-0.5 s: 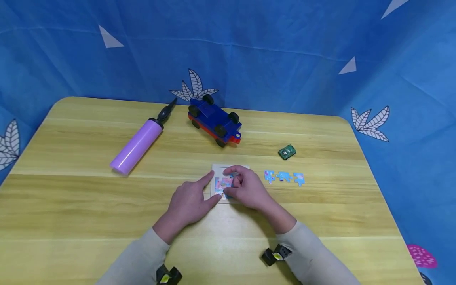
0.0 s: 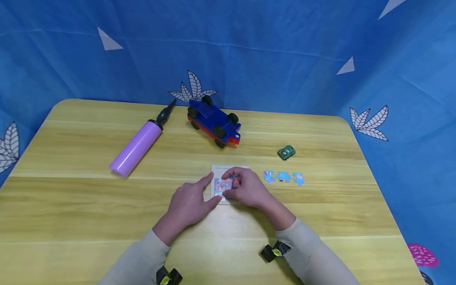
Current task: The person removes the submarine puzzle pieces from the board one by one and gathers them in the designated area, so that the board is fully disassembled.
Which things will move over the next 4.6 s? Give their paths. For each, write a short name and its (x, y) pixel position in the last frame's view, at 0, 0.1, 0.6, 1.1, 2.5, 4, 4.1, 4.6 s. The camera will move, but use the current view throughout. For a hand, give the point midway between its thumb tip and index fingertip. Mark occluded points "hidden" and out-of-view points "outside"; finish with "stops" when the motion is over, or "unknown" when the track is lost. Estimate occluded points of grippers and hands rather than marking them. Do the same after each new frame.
pink and blue edge puzzle piece: (221, 184) (221, 184) (221, 184) (222, 184) (223, 184) (264, 191) (266, 191) (272, 192)
right hand: (225, 186) (225, 186) (225, 186) (226, 186) (226, 185) (267, 193) (269, 193) (274, 193)

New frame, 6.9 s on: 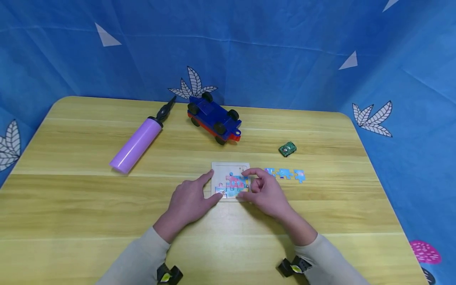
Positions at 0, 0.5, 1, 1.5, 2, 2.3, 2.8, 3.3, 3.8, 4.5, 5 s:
mostly pink puzzle piece: (232, 181) (232, 181) (232, 181) (232, 181) (231, 180) (231, 181) (230, 181) (230, 182) (230, 181) (241, 185) (266, 187)
right hand: (242, 184) (233, 183) (233, 184) (233, 184) (232, 184) (232, 186) (232, 185) (231, 184) (232, 183) (244, 188) (266, 188)

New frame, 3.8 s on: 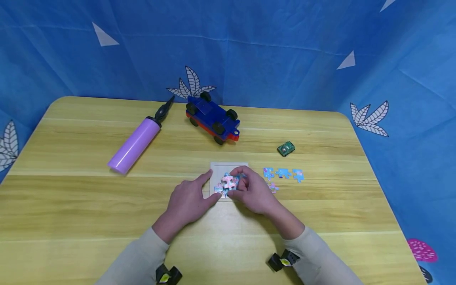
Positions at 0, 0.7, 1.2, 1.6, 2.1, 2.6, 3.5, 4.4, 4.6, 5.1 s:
mostly pink puzzle piece: (229, 181) (240, 185) (265, 187) (273, 187) (282, 186) (286, 188) stops
right hand: (231, 183) (243, 188) (265, 188) (274, 188) (283, 188) (288, 189) (286, 191) (277, 189) (268, 189) (250, 186)

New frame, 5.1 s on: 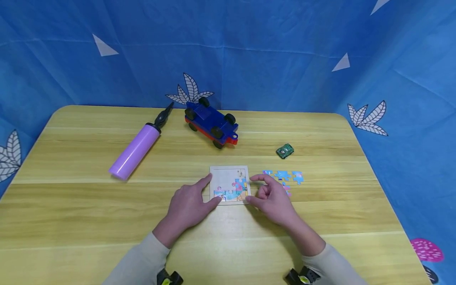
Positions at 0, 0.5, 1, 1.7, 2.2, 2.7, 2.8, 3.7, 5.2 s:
blue puzzle piece with yellow edge and pink tab: (241, 184) (241, 184) (239, 184) (240, 184) (240, 184) (242, 183) (242, 183) (235, 189) (231, 195)
right hand: (249, 189) (239, 186) (238, 187) (239, 187) (238, 187) (241, 188) (241, 188) (240, 189) (236, 195)

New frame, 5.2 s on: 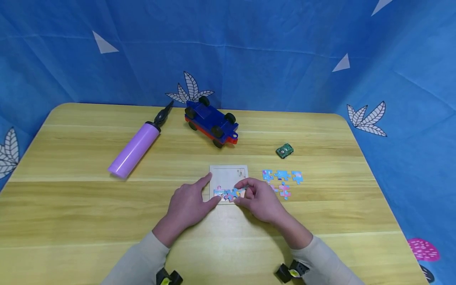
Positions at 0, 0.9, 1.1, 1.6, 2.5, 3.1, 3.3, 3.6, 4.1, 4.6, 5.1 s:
blue puzzle piece with yellow edge and pink tab: (232, 194) (248, 205) (255, 205) (277, 202) (299, 191) stops
right hand: (236, 194) (253, 205) (260, 205) (281, 202) (302, 192) (303, 190) (303, 190) (302, 190) (302, 190) (299, 190) (283, 191)

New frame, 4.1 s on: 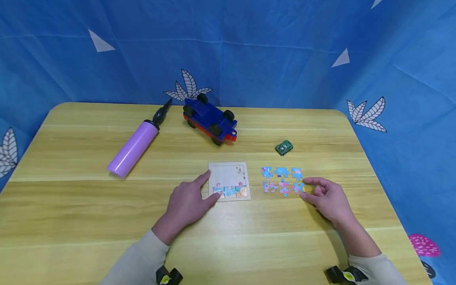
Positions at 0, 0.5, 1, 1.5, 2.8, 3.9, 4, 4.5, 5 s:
right hand: (302, 187) (298, 187) (282, 188) (263, 188) (224, 184) (225, 187) stops

